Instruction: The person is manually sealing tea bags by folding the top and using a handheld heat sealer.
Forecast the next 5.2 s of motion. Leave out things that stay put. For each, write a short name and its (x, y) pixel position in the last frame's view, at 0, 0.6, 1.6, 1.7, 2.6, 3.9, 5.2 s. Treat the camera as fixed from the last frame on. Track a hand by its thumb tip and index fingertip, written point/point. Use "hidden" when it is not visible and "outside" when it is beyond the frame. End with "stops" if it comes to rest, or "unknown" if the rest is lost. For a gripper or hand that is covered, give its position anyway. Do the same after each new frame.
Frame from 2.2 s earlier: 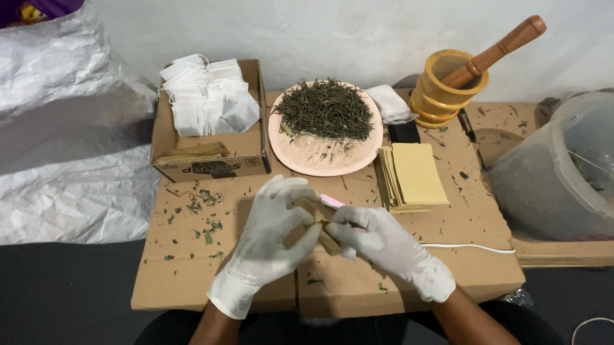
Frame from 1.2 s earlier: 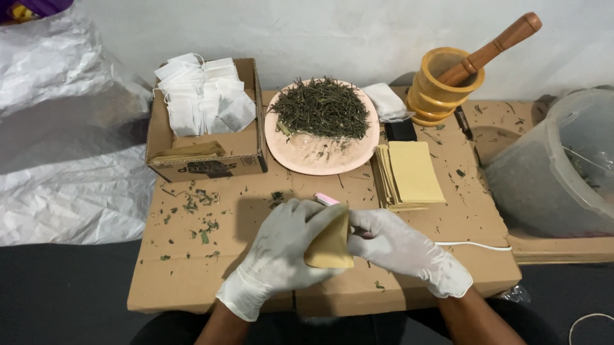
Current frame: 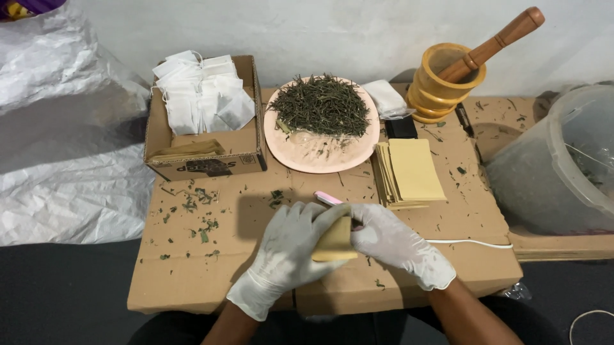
tan kraft paper pouch: (335, 241) (325, 228) (325, 224) (324, 222) (319, 215) (321, 218) (310, 197)
white filled tea bag: hidden (368, 206) (353, 196) (350, 197) hidden hidden hidden
left hand: (351, 259)/(346, 205) (347, 254)/(329, 197) (350, 252)/(323, 190) (347, 250)/(322, 193) (341, 224)/(311, 183) (345, 242)/(319, 189) (297, 210)/(300, 196)
right hand: (353, 235)/(307, 211) (374, 196)/(370, 189) (357, 193)/(355, 183) (355, 198)/(351, 186) (330, 205)/(328, 200) (329, 227)/(311, 227) (372, 214)/(353, 182)

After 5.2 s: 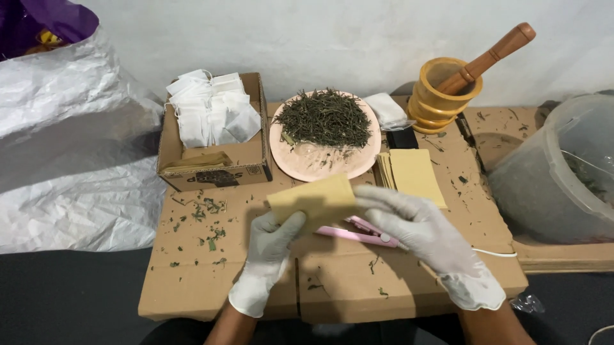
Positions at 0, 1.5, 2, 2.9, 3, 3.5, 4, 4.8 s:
tan kraft paper pouch: (313, 204) (334, 238) (337, 248) (329, 256) (328, 258) (329, 220) (283, 202) (304, 215)
pink handheld heat sealer: (360, 232) (360, 232) (360, 232) (360, 232) (360, 232) (360, 232) (336, 223) (353, 218)
left hand: (301, 217)/(304, 203) (339, 228)/(333, 230) (336, 228)/(332, 227) (318, 223)/(322, 217) (317, 221)/(321, 215) (330, 227)/(333, 227) (279, 212)/(285, 216) (302, 220)/(302, 218)
right hand: (371, 218)/(353, 189) (337, 238)/(345, 252) (339, 236)/(348, 248) (339, 232)/(333, 229) (340, 233)/(339, 239) (348, 208)/(345, 189) (348, 246)/(360, 210) (361, 238)/(366, 200)

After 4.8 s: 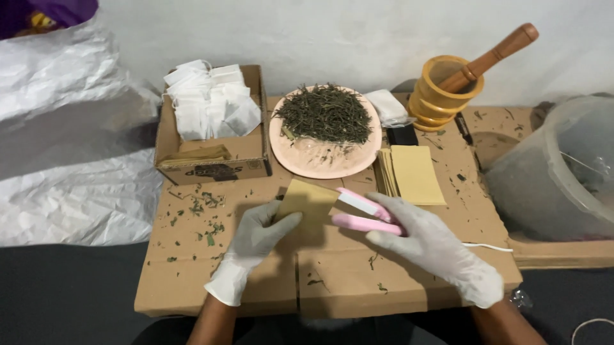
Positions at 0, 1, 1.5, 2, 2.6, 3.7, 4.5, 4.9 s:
tan kraft paper pouch: (305, 211) (324, 224) (323, 225) (324, 226) (327, 229) (332, 227) (329, 235) (328, 235)
pink handheld heat sealer: (367, 214) (350, 206) (350, 207) (348, 209) (341, 217) (346, 213) stops
left hand: (303, 216)/(303, 214) (320, 227)/(321, 228) (319, 228)/(322, 227) (312, 228)/(316, 218) (331, 218)/(331, 203) (332, 223)/(331, 198) (333, 224)/(335, 229) (334, 225)/(332, 235)
right hand: (364, 234)/(367, 196) (351, 223)/(349, 198) (351, 222)/(348, 200) (351, 224)/(347, 202) (345, 231)/(341, 208) (347, 227)/(343, 206) (349, 222)/(341, 201) (349, 222)/(341, 200)

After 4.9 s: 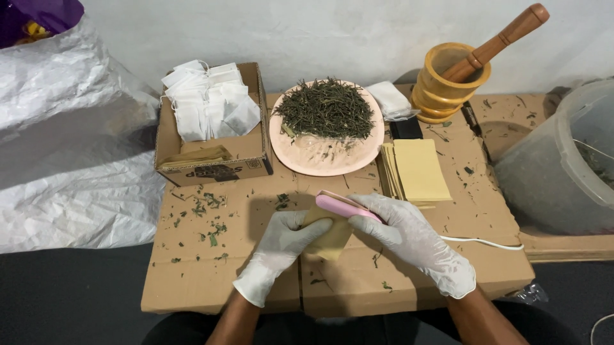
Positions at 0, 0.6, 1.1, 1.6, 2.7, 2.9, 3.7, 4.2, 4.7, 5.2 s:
left hand: (335, 223)/(332, 234) (333, 219)/(331, 232) (330, 220)/(329, 232) (324, 218)/(322, 231) (342, 222)/(335, 233) (342, 219)/(335, 232) (343, 219)/(338, 230) (343, 219)/(340, 228) (342, 219)/(339, 226) (342, 217)/(338, 222)

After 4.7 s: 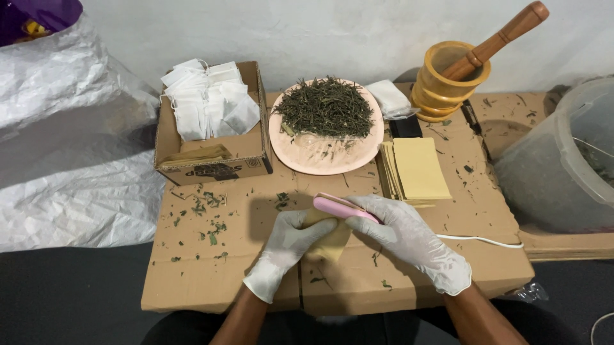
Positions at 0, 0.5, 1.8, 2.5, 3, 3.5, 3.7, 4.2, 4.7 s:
tan kraft paper pouch: (329, 235) (329, 226) (327, 224) stops
pink handheld heat sealer: (346, 209) (347, 204) (344, 199) (338, 196) (339, 197) (335, 196) (335, 196) (341, 194) (341, 197)
left hand: (341, 217)/(338, 224) (341, 216)/(337, 220) (336, 219)/(325, 235) (332, 210)/(328, 220) (333, 211)/(331, 218) (332, 204)/(331, 212) (324, 205)/(326, 211) (330, 206)/(329, 215) (333, 204)/(333, 213)
right hand: (344, 222)/(336, 200) (341, 219)/(333, 196) (342, 213)/(339, 193) (340, 207)/(339, 189) (336, 208)/(333, 189) (331, 209)/(326, 186) (330, 209)/(326, 185) (338, 206)/(333, 180) (339, 211)/(331, 187)

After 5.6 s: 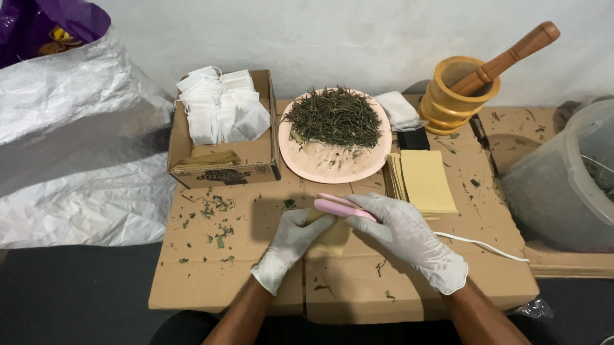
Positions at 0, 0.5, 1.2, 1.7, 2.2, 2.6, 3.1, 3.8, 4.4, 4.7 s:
tan kraft paper pouch: (330, 231) (332, 226) (332, 226) (332, 226) (333, 226) (330, 225) (295, 208) (283, 200) (292, 203) (309, 208)
pink handheld heat sealer: (346, 208) (344, 210) (344, 210) (345, 210) (346, 210) (346, 211) (366, 194) (350, 220) stops
left hand: (339, 213)/(332, 229) (334, 214)/(335, 218) (337, 216)/(339, 213) (339, 214)/(341, 212) (342, 216)/(343, 216) (339, 216)/(340, 216) (301, 204)/(301, 207) (288, 193)/(287, 201) (298, 194)/(300, 203) (307, 199)/(314, 201)
right hand: (348, 220)/(341, 196) (349, 221)/(344, 200) (351, 220)/(343, 199) (349, 223)/(343, 203) (349, 223)/(343, 202) (349, 226)/(344, 201) (368, 214)/(366, 177) (347, 239)/(347, 215) (337, 228)/(344, 200) (323, 225)/(327, 210)

